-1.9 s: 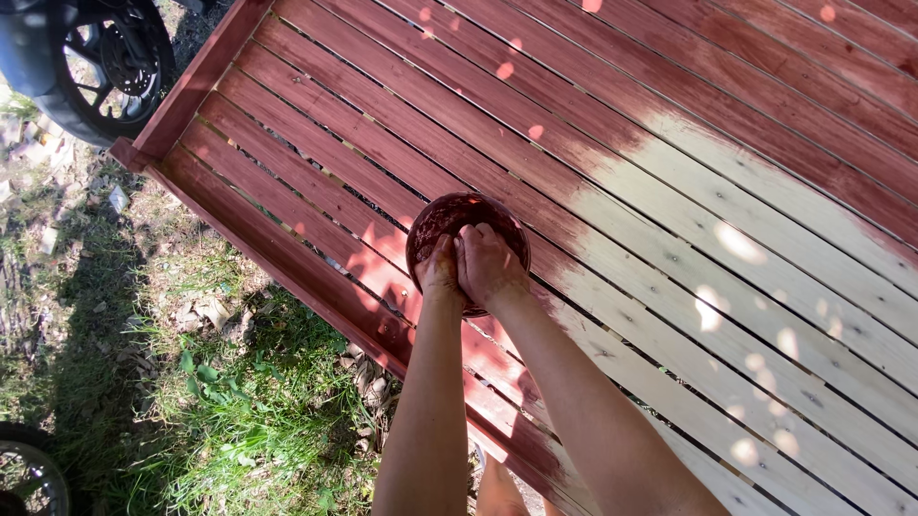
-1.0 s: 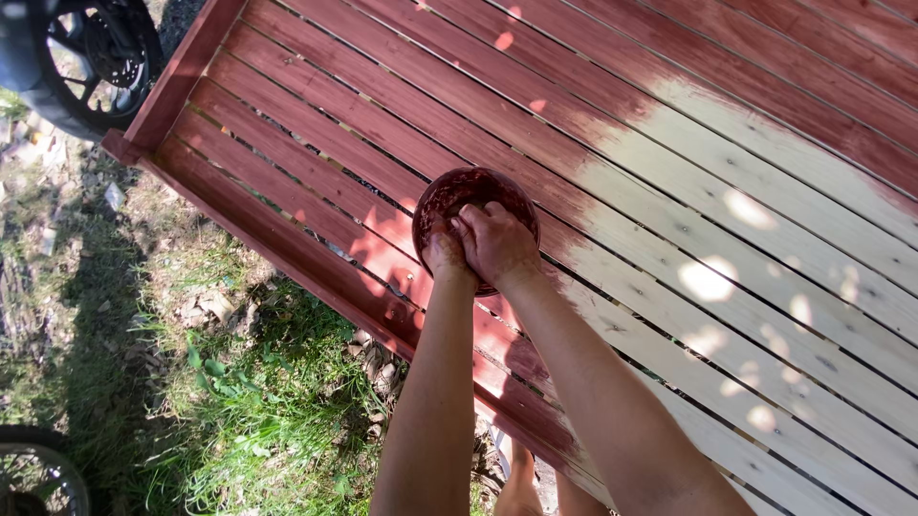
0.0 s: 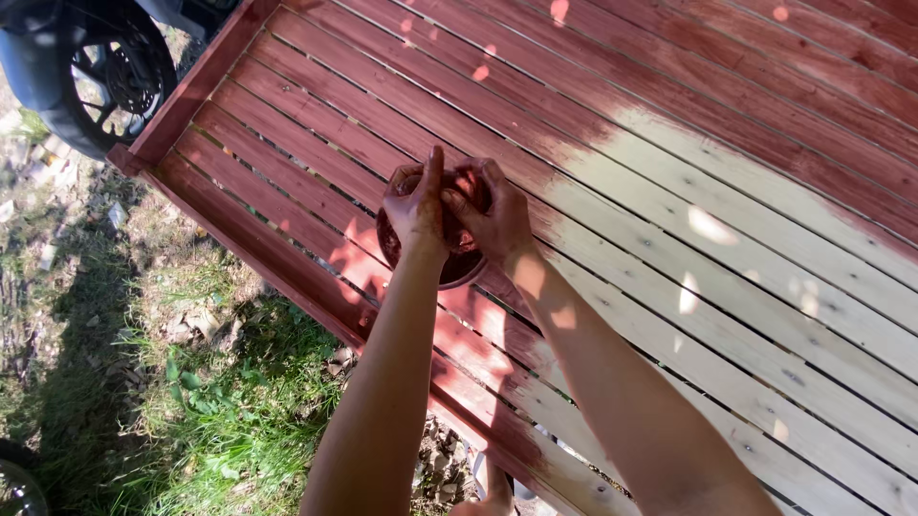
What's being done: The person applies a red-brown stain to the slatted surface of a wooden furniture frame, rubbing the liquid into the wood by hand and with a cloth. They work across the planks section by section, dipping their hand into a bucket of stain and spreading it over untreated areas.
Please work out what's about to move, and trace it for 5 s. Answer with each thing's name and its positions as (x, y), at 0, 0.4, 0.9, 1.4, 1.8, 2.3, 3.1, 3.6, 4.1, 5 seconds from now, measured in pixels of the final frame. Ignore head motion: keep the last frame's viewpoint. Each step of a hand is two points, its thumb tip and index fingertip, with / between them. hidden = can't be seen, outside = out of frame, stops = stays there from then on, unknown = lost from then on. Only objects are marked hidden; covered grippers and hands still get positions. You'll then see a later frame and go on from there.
stain-soaked red-brown cloth: (459, 198) (746, 174) (872, 202) outside outside outside (827, 209) (764, 207) (604, 116) (645, 140)
left hand: (432, 155)/(434, 172) (734, 125)/(708, 116) (894, 150)/(855, 154) outside outside outside (840, 184)/(848, 163) (608, 163)/(603, 139) (560, 161)/(561, 134) (577, 137)/(582, 106)
right hand: (449, 199)/(462, 174) (824, 124)/(767, 131) outside/(914, 164) outside outside outside (857, 202)/(854, 180) (744, 226)/(778, 192) (596, 143)/(596, 115) (635, 163)/(646, 126)

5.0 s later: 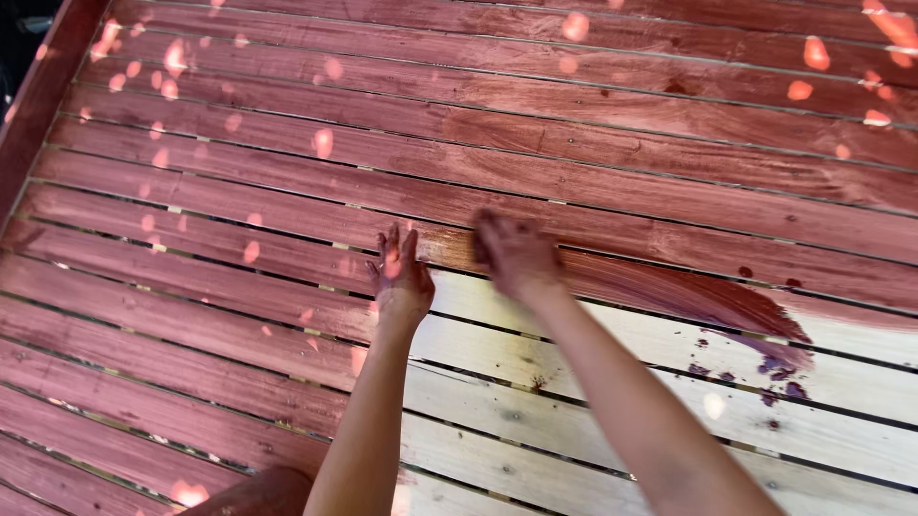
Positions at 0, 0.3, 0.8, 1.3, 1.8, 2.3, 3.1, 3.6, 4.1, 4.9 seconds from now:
stain-soaked red-brown cloth: (491, 241) (389, 233) (689, 286) (684, 273) (764, 295) (810, 318) (616, 262) outside (788, 315) (779, 312)
left hand: (414, 264)/(406, 227) (378, 266)/(368, 230) (464, 252)/(465, 207) (521, 254)/(525, 212) (531, 260)/(537, 223) (526, 211)/(535, 199) (531, 253)/(545, 226) (823, 310)/(836, 273) (890, 264)/(912, 228) (802, 254)/(818, 233)
right hand: (490, 271)/(485, 225) (397, 262)/(381, 240) (682, 319)/(691, 284) (661, 286)/(682, 243) (742, 305)/(766, 277) (784, 313)/(831, 289) (612, 301)/(617, 266) outside (766, 337)/(765, 298) (765, 339)/(787, 290)

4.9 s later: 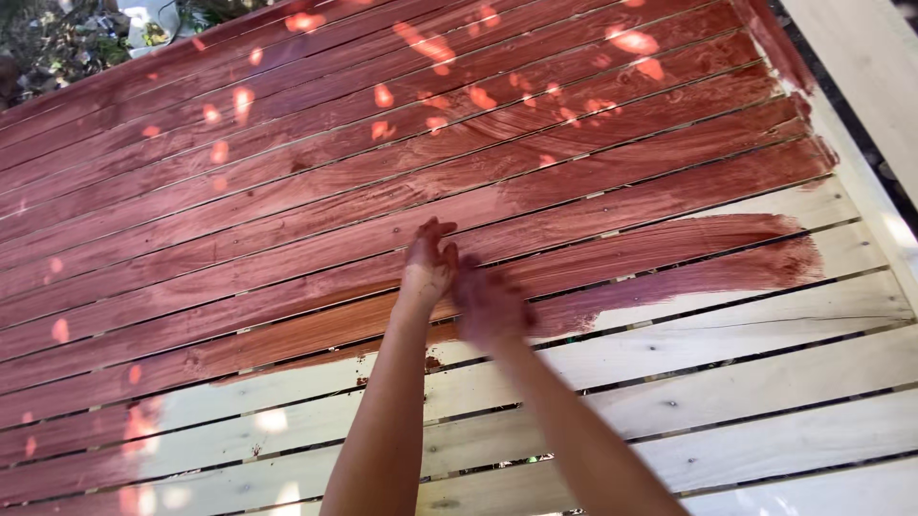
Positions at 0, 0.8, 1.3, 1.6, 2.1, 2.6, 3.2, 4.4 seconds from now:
stain-soaked red-brown cloth: (476, 287) (759, 202) (683, 233) (816, 191) (807, 189) (817, 222) (749, 220) (720, 252)
left hand: (447, 242)/(452, 221) (557, 279)/(551, 236) (614, 279)/(602, 211) (649, 283)/(621, 209) (648, 285)/(617, 216) (647, 278)/(597, 233) (654, 275)/(604, 215) (626, 298)/(617, 235)
right hand: (475, 313)/(476, 267) (735, 222)/(772, 193) (659, 254)/(684, 217) (784, 210)/(822, 185) (764, 216)/(793, 191) (787, 239)/(836, 221) (727, 244)/(746, 209) (699, 278)/(715, 243)

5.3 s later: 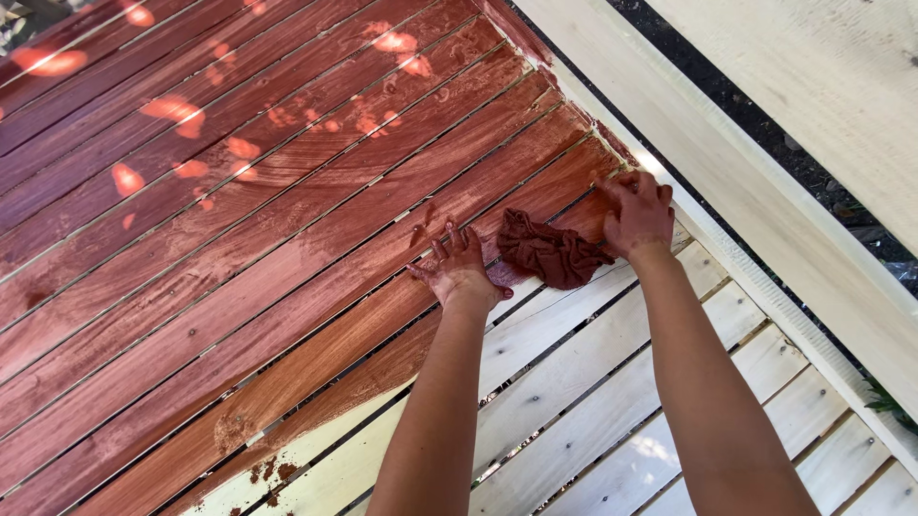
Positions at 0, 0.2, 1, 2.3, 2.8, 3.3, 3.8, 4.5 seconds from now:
right hand: (611, 223)/(595, 190) (602, 228)/(590, 195) (611, 219)/(601, 189) (547, 212)/(528, 187) (542, 211)/(535, 189) (541, 212)/(530, 191) (534, 222)/(511, 202) (545, 209)/(552, 167)

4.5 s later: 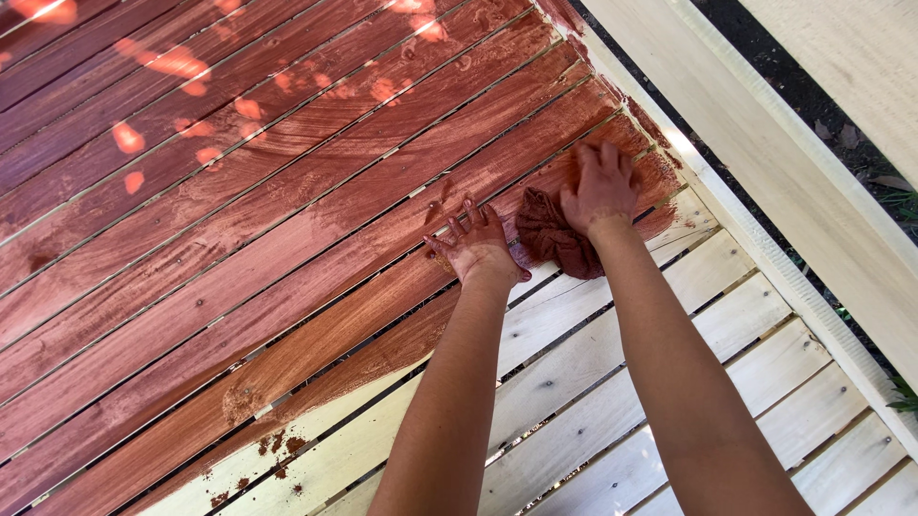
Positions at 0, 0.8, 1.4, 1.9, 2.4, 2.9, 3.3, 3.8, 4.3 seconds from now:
stain-soaked red-brown cloth: (555, 234) (659, 169) (670, 182) (609, 105) (683, 193) (753, 301) (746, 322) (660, 226) (734, 311)
left hand: (535, 284)/(483, 204) (486, 277)/(465, 231) (556, 262)/(509, 168) (544, 262)/(512, 158) (540, 256)/(504, 163) (535, 276)/(518, 223) (573, 295)/(569, 242) (578, 274)/(565, 207) (579, 275)/(567, 209)
right hand: (564, 189)/(573, 146) (640, 205)/(662, 158) (642, 212)/(670, 165) (572, 98)/(575, 79) (648, 195)/(645, 165) (718, 301)/(720, 281) (745, 300)/(786, 294) (634, 217)/(676, 186) (719, 293)/(771, 285)

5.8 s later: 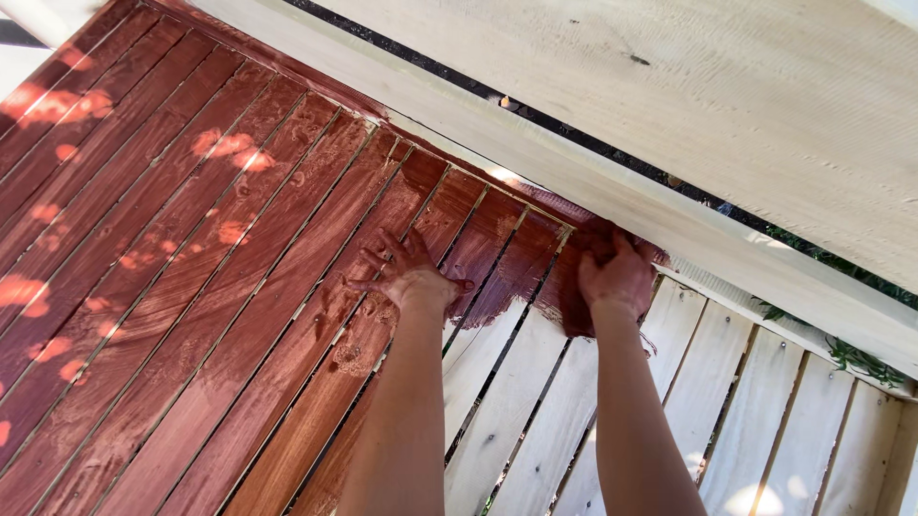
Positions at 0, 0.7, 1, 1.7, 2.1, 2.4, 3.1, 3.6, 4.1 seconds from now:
stain-soaked red-brown cloth: (588, 269) (554, 255) (507, 223) (465, 188) (464, 188) (406, 164) (390, 152) (404, 150) (390, 147)
left hand: (473, 288)/(407, 225) (474, 291)/(407, 224) (470, 294)/(414, 223) (446, 275)/(400, 203) (448, 280)/(405, 204) (450, 286)/(410, 206) (441, 286)/(408, 211) (447, 285)/(410, 214) (452, 279)/(410, 211)
right hand: (583, 254)/(616, 230) (547, 239)/(581, 218) (493, 226)/(522, 195) (440, 204)/(477, 167) (445, 204)/(487, 168) (395, 185)/(424, 129) (378, 180)/(396, 132) (381, 185)/(424, 137) (372, 178)/(397, 114)

